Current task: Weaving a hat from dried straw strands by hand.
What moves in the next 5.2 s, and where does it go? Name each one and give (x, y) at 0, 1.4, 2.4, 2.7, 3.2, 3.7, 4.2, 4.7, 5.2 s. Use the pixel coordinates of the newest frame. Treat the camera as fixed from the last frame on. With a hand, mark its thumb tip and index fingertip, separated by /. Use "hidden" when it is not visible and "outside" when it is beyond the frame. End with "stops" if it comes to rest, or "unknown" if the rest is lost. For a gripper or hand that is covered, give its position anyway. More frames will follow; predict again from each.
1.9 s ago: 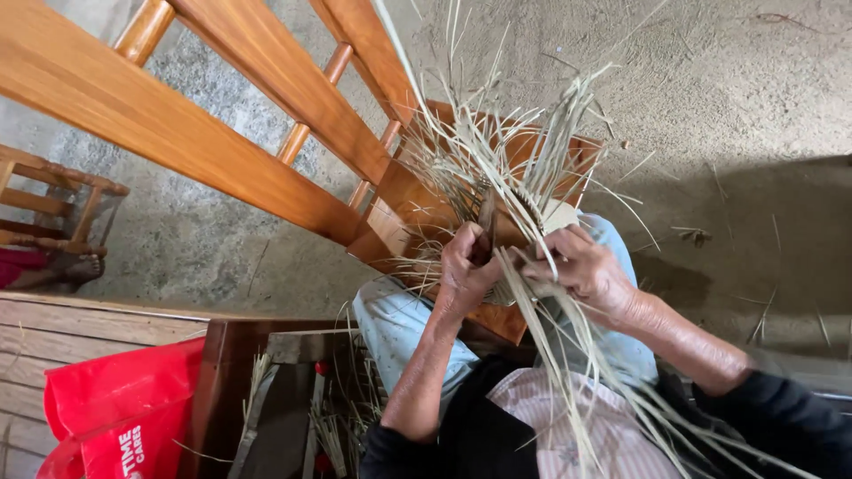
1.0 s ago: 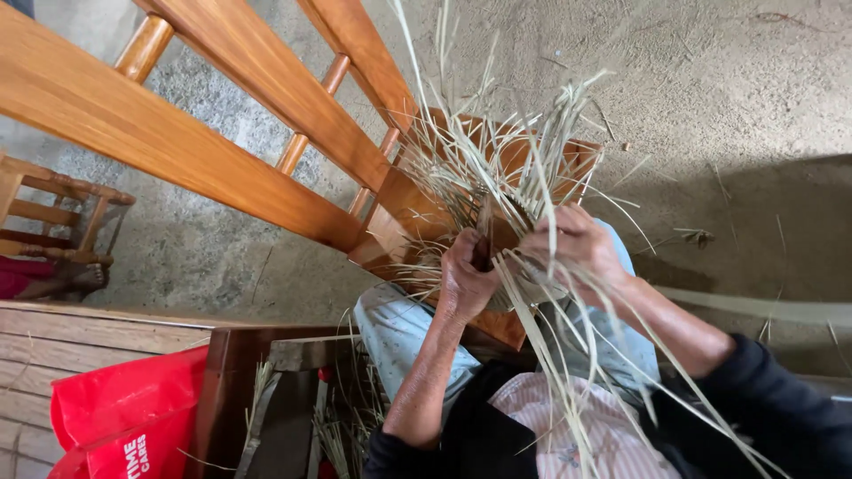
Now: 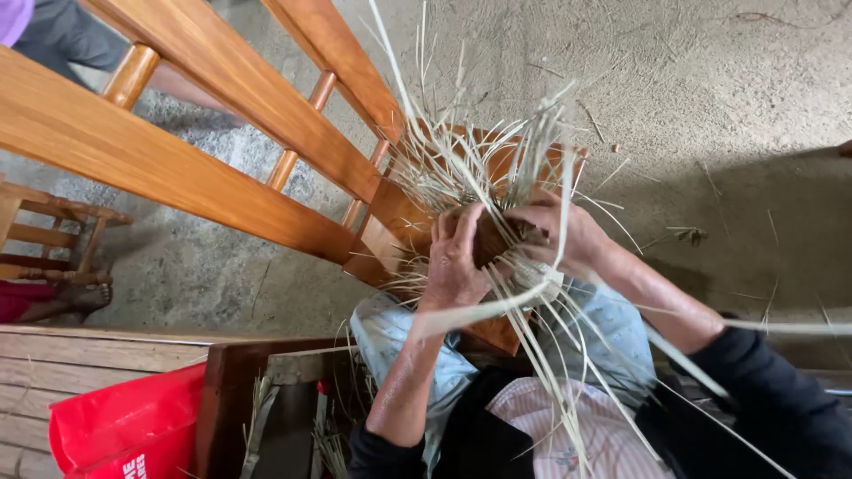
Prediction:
left hand: (513, 260)/(481, 204) (520, 251)/(503, 228) (428, 191)/(403, 192) (481, 248)/(443, 223) (553, 289)/(540, 267) (515, 246)/(515, 250) (472, 285)/(464, 297) (471, 288)/(463, 290) (474, 289)/(466, 289)
right hand: (520, 248)/(505, 212) (524, 238)/(529, 243) (552, 340)/(538, 347) (559, 263)/(554, 257) (518, 258)/(519, 246) (535, 280)/(541, 240) (520, 279)/(515, 254) (557, 219)/(551, 224) (567, 233)/(541, 232)

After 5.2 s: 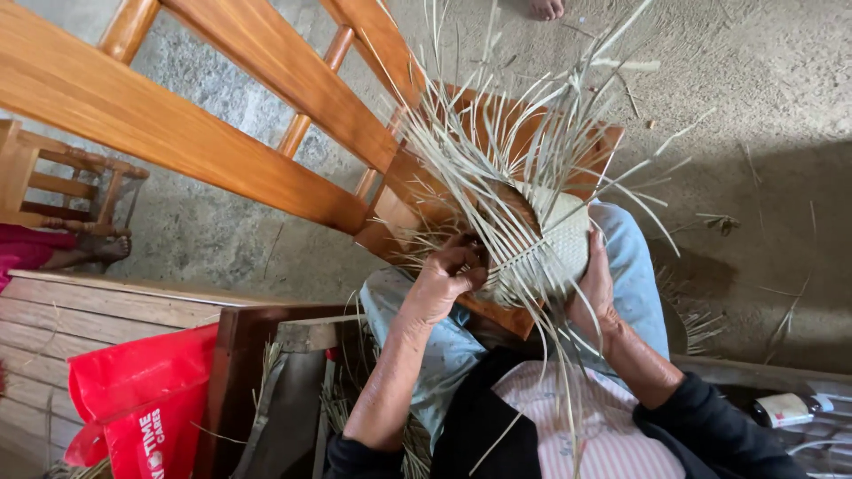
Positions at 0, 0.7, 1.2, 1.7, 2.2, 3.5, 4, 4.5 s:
left hand: (492, 273)/(482, 272) (509, 269)/(489, 270) (502, 267)/(488, 264) (491, 275)/(483, 273) (492, 271)/(487, 272) (497, 269)/(489, 268) (493, 264)/(490, 269) (499, 268)/(490, 270)
right hand: (597, 221)/(567, 216) (599, 240)/(577, 234) (531, 260)/(526, 249) (528, 259)/(529, 239) (561, 297)/(585, 228) (556, 266)/(553, 229) (500, 226)/(507, 218) (493, 250)/(496, 231)

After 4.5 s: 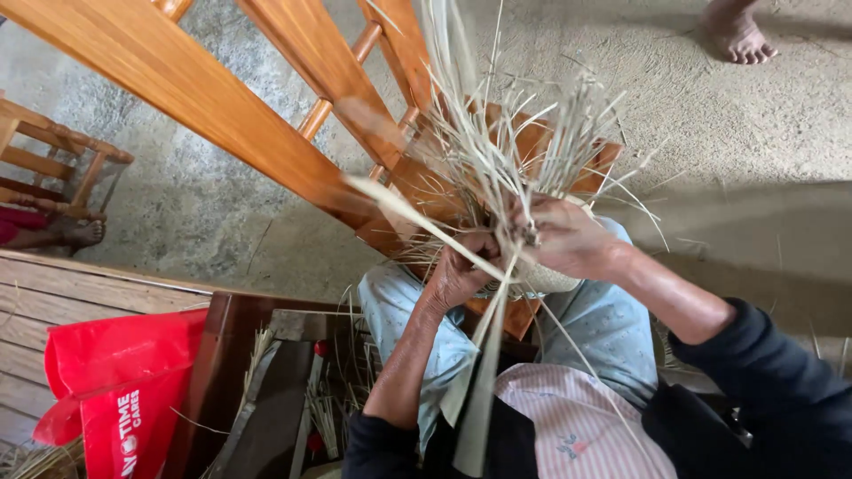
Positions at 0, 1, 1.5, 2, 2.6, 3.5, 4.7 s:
left hand: (505, 263)/(496, 265) (507, 272)/(503, 263) (516, 253)/(497, 257) (516, 255)/(494, 259) (518, 253)/(497, 258) (524, 251)/(505, 258) (527, 239)/(509, 249)
right hand: (503, 242)/(506, 225) (511, 268)/(515, 261) (530, 261)/(517, 250) (546, 246)/(545, 245) (523, 261)/(524, 252) (531, 262)/(526, 256) (537, 257)/(535, 249)

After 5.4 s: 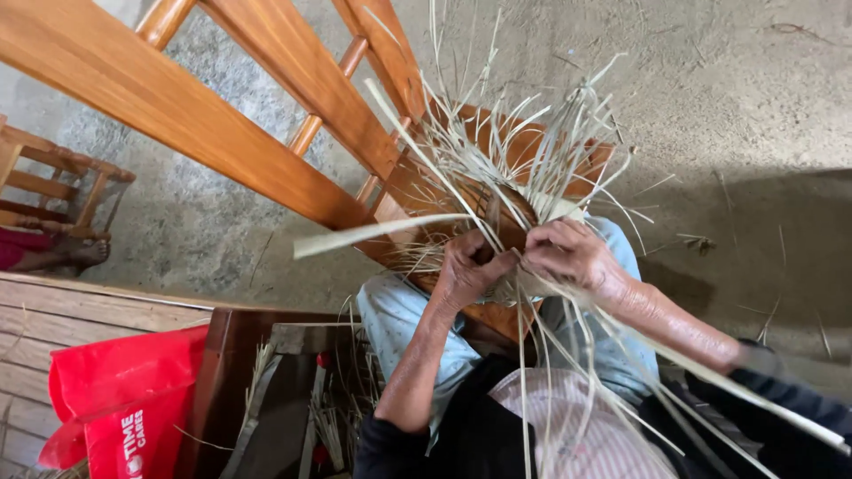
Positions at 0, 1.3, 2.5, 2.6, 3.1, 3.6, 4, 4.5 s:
left hand: (526, 252)/(501, 247) (516, 250)/(506, 256) (525, 251)/(501, 199) (527, 251)/(501, 200) (534, 244)/(517, 205) (535, 247)/(517, 207) (533, 247)/(512, 207) (534, 229)/(514, 209)
right hand: (530, 268)/(526, 260) (526, 238)/(524, 235) (529, 243)/(532, 227) (535, 252)/(537, 240) (533, 242)/(531, 232) (543, 249)/(539, 238) (542, 245)/(540, 245) (536, 237)/(533, 240)

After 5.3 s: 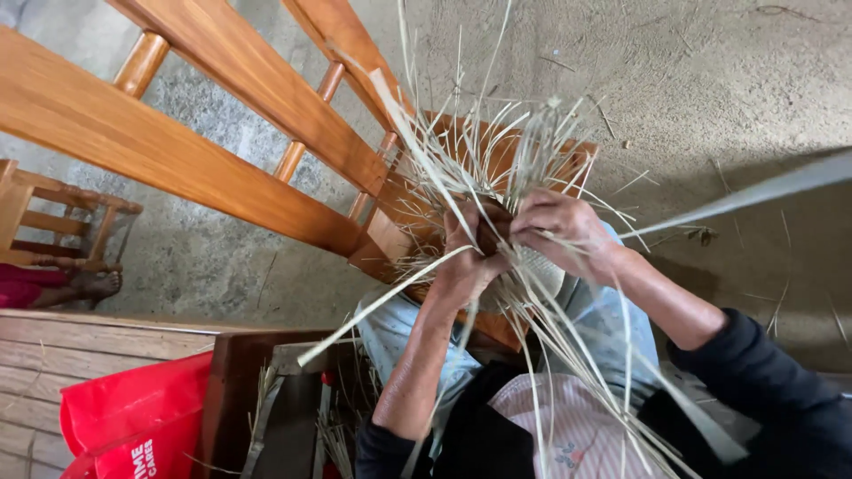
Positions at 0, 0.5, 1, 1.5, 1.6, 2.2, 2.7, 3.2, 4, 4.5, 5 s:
left hand: (523, 243)/(497, 215) (526, 254)/(504, 214) (520, 243)/(500, 214) (524, 252)/(500, 216) (520, 252)/(494, 216) (471, 191)/(448, 178) (520, 278)/(504, 263) (539, 282)/(521, 252) (544, 279)/(550, 263) (517, 265)/(503, 261) (482, 279)/(475, 278)
right hand: (515, 239)/(511, 237) (527, 260)/(518, 261) (571, 258)/(537, 259) (530, 245)/(529, 246) (521, 238)/(518, 238) (507, 352)/(509, 344) (549, 232)/(545, 212) (533, 280)/(523, 290) (584, 256)/(560, 275) (538, 275)/(535, 238) (537, 270)/(522, 249)

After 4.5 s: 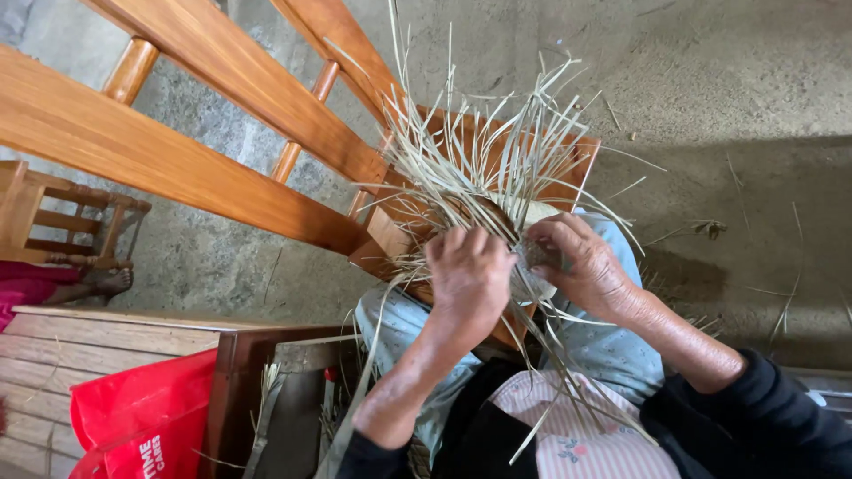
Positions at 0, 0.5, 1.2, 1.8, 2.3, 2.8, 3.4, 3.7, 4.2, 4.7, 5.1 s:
partly woven straw hat with loose strands: (519, 247) (510, 250) (503, 249) (500, 252) (497, 254) (496, 255) (506, 251) (504, 249) stops
left hand: (510, 262)/(496, 258) (475, 276)/(468, 275) (476, 270)/(470, 270) (477, 267)/(465, 264) (477, 259)/(471, 270) (476, 252)/(478, 248) (489, 259)/(473, 259) (489, 253)/(474, 259) (494, 256)/(475, 262) (501, 246)/(486, 262) (494, 249)/(474, 262)
right hand: (531, 272)/(527, 235) (530, 267)/(514, 246) (502, 291)/(485, 275) (456, 263)/(484, 232) (482, 264)/(474, 252) (483, 267)/(492, 251) (494, 268)/(503, 264) (489, 244)/(495, 244) (483, 234)/(485, 218) (508, 255)/(509, 251) (489, 237)/(494, 238)

